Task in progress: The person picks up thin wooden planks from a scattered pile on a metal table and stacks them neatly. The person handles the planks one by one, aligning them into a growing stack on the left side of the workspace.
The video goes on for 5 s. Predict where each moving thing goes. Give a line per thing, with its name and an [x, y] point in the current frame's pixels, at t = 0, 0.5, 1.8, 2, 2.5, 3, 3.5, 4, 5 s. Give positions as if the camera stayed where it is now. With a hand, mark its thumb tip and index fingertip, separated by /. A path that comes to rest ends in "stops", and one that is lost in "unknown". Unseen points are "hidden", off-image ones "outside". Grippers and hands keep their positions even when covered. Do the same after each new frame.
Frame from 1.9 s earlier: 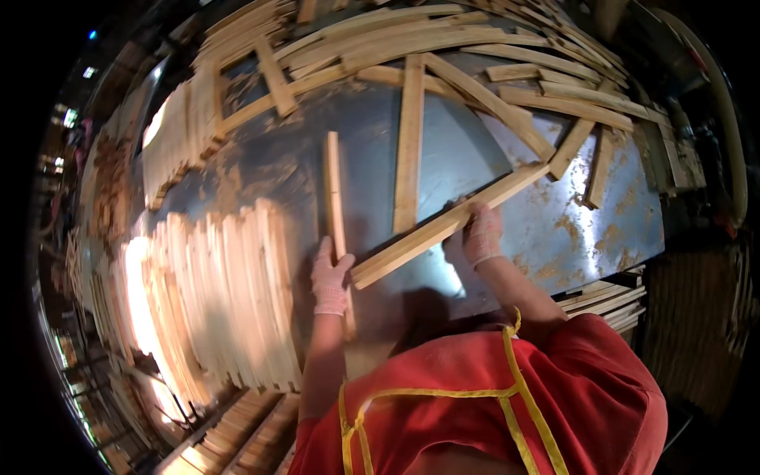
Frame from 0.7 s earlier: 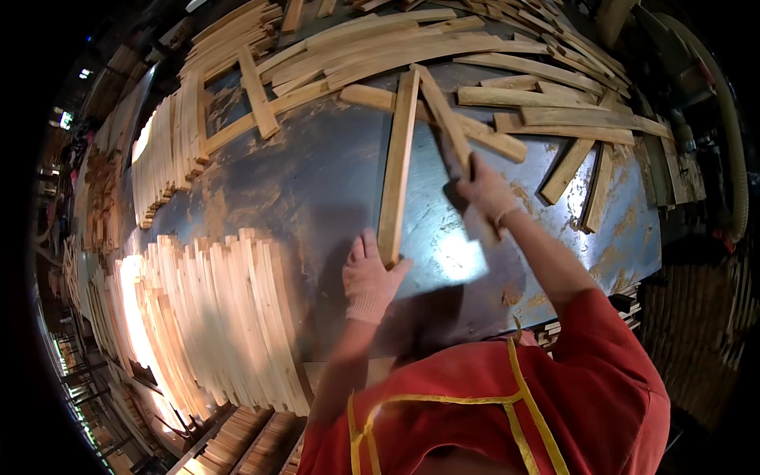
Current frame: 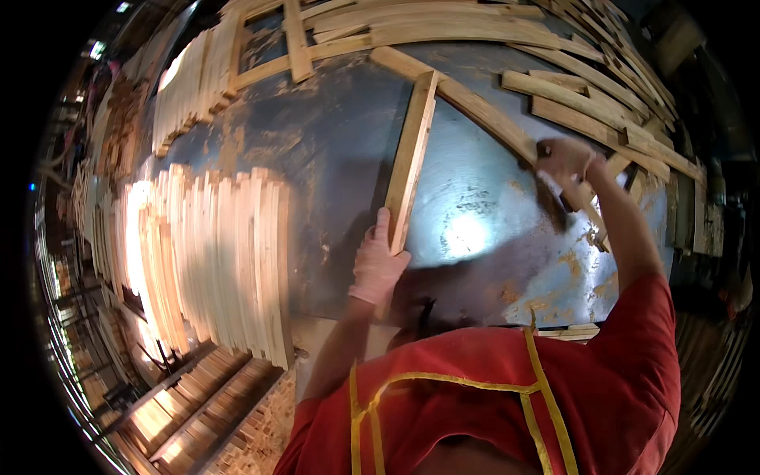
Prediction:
wooden plank: [403, 172] [296, 233] [286, 270] hidden hidden hidden hidden hidden hidden
wooden plank: [413, 172] [308, 234] [299, 267] hidden hidden hidden hidden hidden hidden
wooden plank: [465, 102] [465, 102] [364, 201] [360, 226] [312, 259] [306, 249] hidden hidden hidden
wooden plank: [570, 99] [570, 99] [467, 182] [374, 214] [314, 259] [311, 252] [328, 236] [345, 242] hidden
left hand: [403, 253]/[379, 210] [345, 307]/[308, 283] [384, 261]/[358, 240] [373, 302]/[357, 285] [298, 351]/[307, 349] [302, 300]/[287, 269] [182, 295]/[171, 286] [188, 277]/[187, 273] [310, 285]/[286, 260]
right hand: [535, 166]/[542, 152] [325, 278]/[336, 262] [451, 174]/[462, 176] [368, 222]/[376, 209] [325, 270]/[325, 250] [328, 251]/[326, 240] [323, 256]/[339, 225] [329, 261]/[349, 229] [508, 97]/[497, 74]

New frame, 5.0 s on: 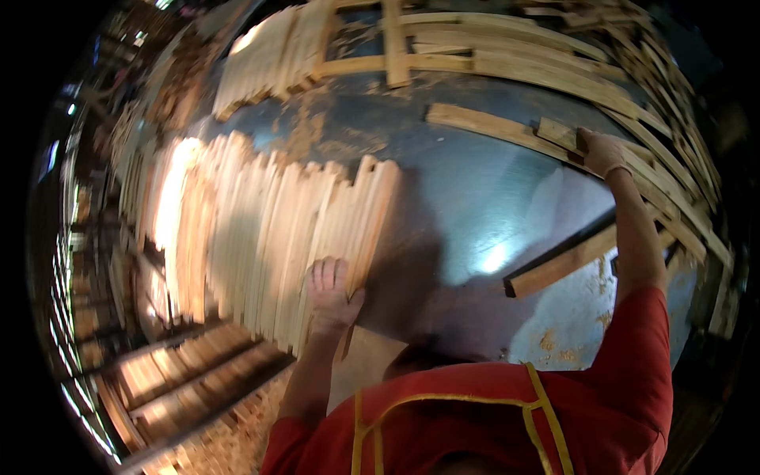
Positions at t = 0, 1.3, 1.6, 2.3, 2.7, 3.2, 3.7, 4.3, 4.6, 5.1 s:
bundle of wooden planks: hidden [401, 253] [401, 256] [389, 114] [394, 239] [384, 255] [374, 254] [349, 247] [331, 253] [367, 242]
left hand: [360, 291]/[343, 262] [338, 351]/[344, 347] [335, 276]/[320, 269] [284, 192]/[252, 161] [318, 268]/[324, 248] [322, 339]/[309, 315] [328, 351]/[344, 341] [335, 296]/[330, 259] [276, 312]/[267, 264] [210, 277]/[193, 262]
right hand: [587, 156]/[581, 131] [417, 246]/[443, 221] [424, 246]/[440, 226] [415, 158]/[456, 102] [430, 294]/[433, 264] [397, 300]/[418, 270] [385, 304]/[387, 275] [386, 298]/[386, 278] [364, 293]/[369, 263] [385, 231]/[394, 228]

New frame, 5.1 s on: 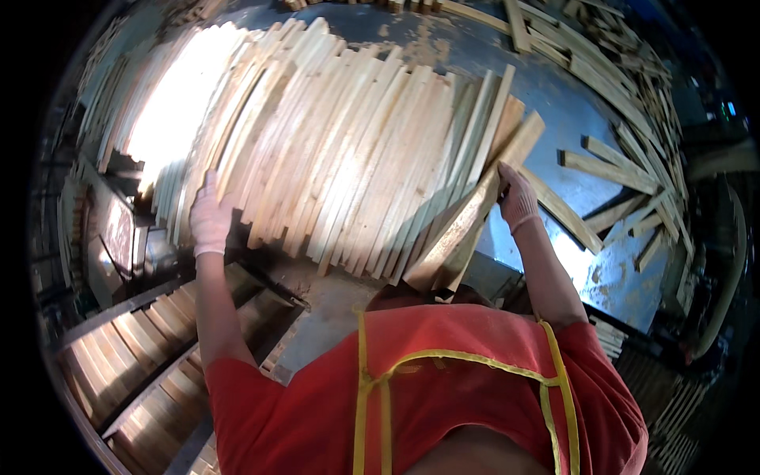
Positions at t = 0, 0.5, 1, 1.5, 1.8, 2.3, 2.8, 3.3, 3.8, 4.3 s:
bundle of wooden planks: [439, 178] [439, 181] [429, 174] [429, 174] [450, 182] [466, 196] [433, 179] [433, 179] [439, 197] [475, 193]
wooden plank: [558, 208] [558, 208] [562, 185] [543, 194] [504, 199] [523, 204] [507, 194] [492, 214] hidden hidden
wooden plank: hidden [659, 220] [659, 220] [659, 220] [659, 220] [659, 220] [606, 188] [632, 195] [518, 229] [577, 225]
left hand: [230, 194]/[208, 168] [479, 250]/[458, 195] [468, 241]/[455, 199] [474, 250]/[459, 205] [468, 248]/[450, 212] [437, 251]/[445, 222] [490, 238]/[461, 194] [488, 235]/[468, 201] [305, 251]/[287, 258] [409, 266]/[403, 260]
right hand: [504, 164]/[501, 165] [482, 204]/[493, 182] [559, 202]/[570, 178] [542, 190]/[530, 194] [503, 186]/[494, 189] [508, 210]/[516, 197] [539, 176]/[549, 142] [627, 160]/[635, 146] [501, 178]/[505, 197] [533, 202]/[536, 193]

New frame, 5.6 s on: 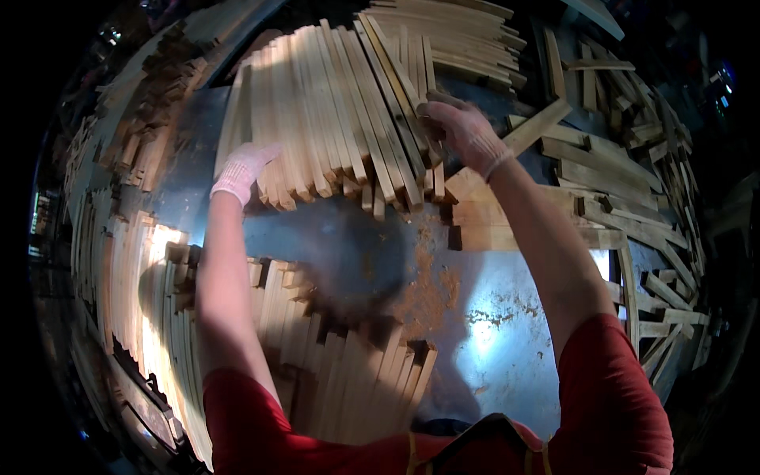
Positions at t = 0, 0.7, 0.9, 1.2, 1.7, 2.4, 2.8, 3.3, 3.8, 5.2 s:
wooden plank: hidden [583, 337] [560, 324] [554, 378] [418, 426] [419, 423] hidden hidden hidden hidden
wooden plank: hidden [655, 464] [655, 464] [605, 430] [571, 459] [435, 429] [435, 429] hidden hidden hidden
wooden plank: hidden [675, 353] [675, 353] [675, 353] [675, 353] [623, 349] [564, 354] [433, 409] [426, 424] hidden
wooden plank: hidden [628, 323] [628, 323] [628, 323] [628, 323] [628, 323] [628, 323] [586, 359] [536, 384] hidden
wooden plank: hidden hidden hidden hidden hidden [656, 313] [650, 302] [601, 347] [529, 431] hidden
left hand: [277, 153]/[266, 149] [502, 382]/[490, 341] [508, 370]/[502, 332] [501, 423]/[499, 405] [400, 453]/[380, 438] [482, 423]/[477, 397] [511, 393]/[505, 360] [401, 437]/[387, 419] [503, 415]/[496, 397] [516, 454]/[516, 422]
right hand: [427, 107]/[417, 103] [564, 342]/[573, 321] [549, 405]/[566, 376] [566, 424]/[582, 398] [578, 376]/[586, 346] [558, 383]/[583, 354] [633, 311]/[651, 288] [602, 377]/[614, 345] [505, 427]/[499, 401] [566, 403]/[568, 388]

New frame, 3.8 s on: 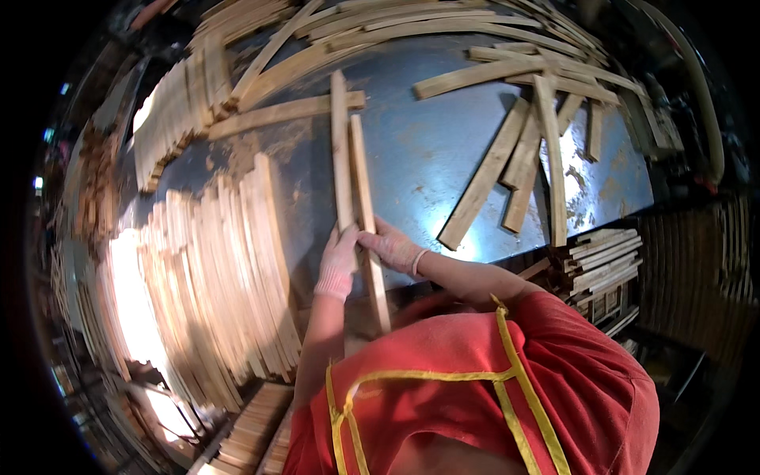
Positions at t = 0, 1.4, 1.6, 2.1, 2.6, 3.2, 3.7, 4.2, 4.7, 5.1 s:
wooden plank: [484, 173] [484, 173] [484, 173] [484, 173] [484, 173] [484, 173] [436, 147] [403, 131] [350, 230] [313, 247]
wooden plank: [524, 176] [524, 176] [524, 176] [524, 176] [524, 176] [524, 176] [449, 162] [420, 155] [359, 224] [322, 246]
wooden plank: [285, 112] [285, 112] [285, 112] [285, 112] [263, 148] [311, 251] [310, 266] hidden hidden hidden
wooden plank: hidden [448, 202] [371, 229] [301, 257] [297, 255] hidden hidden hidden hidden hidden
wooden plank: [481, 75] [481, 75] [481, 75] [387, 129] [298, 235] [293, 256] hidden hidden hidden hidden
wooden plank: hidden hidden hidden hidden [541, 88] [541, 88] [541, 88] [516, 81] [410, 218] [333, 241]
left hand: [351, 225]/[353, 220] [399, 269]/[372, 229] [376, 275]/[345, 247] [318, 289]/[283, 270] [320, 277]/[286, 260] [323, 266]/[297, 241] [424, 241]/[386, 206] [388, 225]/[354, 203] [384, 305]/[362, 278] [359, 302]/[323, 276]
right hand: [356, 235]/[357, 221] [436, 194]/[440, 184] [376, 253]/[371, 238] [391, 162]/[373, 152] [317, 182]/[316, 154] [366, 327]/[354, 306] [440, 196]/[446, 177] [496, 88]/[496, 85] [397, 171]/[403, 178] [386, 226]/[371, 200]

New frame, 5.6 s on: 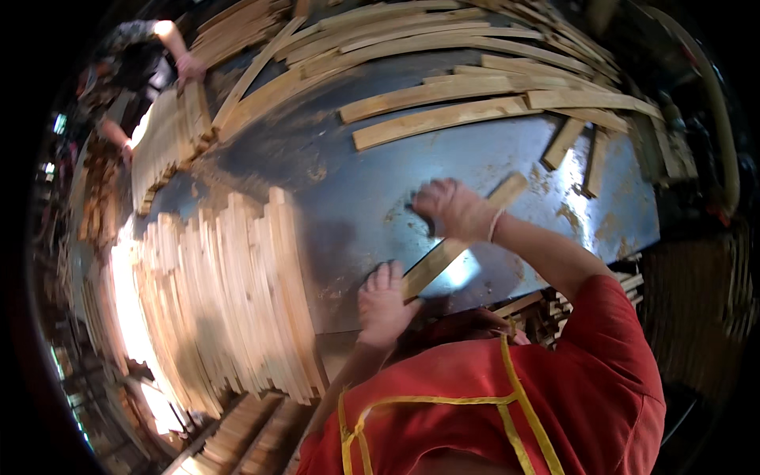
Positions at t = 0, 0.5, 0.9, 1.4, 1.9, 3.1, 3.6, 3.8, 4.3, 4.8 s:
wooden plank: [451, 247] [339, 255] [289, 307] hidden hidden hidden hidden hidden hidden hidden
wooden plank: [445, 119] [408, 188] [248, 357] [219, 366] [229, 366] hidden hidden hidden hidden hidden
wooden plank: hidden hidden hidden hidden hidden [447, 80] [370, 131] [391, 141] [305, 287] [303, 293]
wooden plank: hidden hidden hidden hidden hidden [436, 219] [436, 219] [436, 219] [436, 219] [431, 254]
wooden plank: hidden hidden hidden hidden hidden [456, 245] [456, 245] [456, 245] [456, 245] [460, 267]
left hand: [416, 297]/[395, 263] [366, 311]/[347, 306] [330, 326]/[307, 316] [311, 318]/[287, 306] [228, 280]/[216, 274] [319, 300]/[289, 277] [319, 301]/[288, 279] [317, 302]/[289, 281] [324, 309]/[298, 282] [409, 312]/[389, 267]
right hand: [435, 225]/[419, 206] [414, 160]/[419, 152] [320, 273]/[328, 265] [284, 196]/[283, 190] [311, 289]/[323, 249] [407, 125]/[409, 93] [429, 160]/[431, 130] [428, 176]/[432, 150] [363, 324]/[355, 296] [448, 256]/[434, 230]

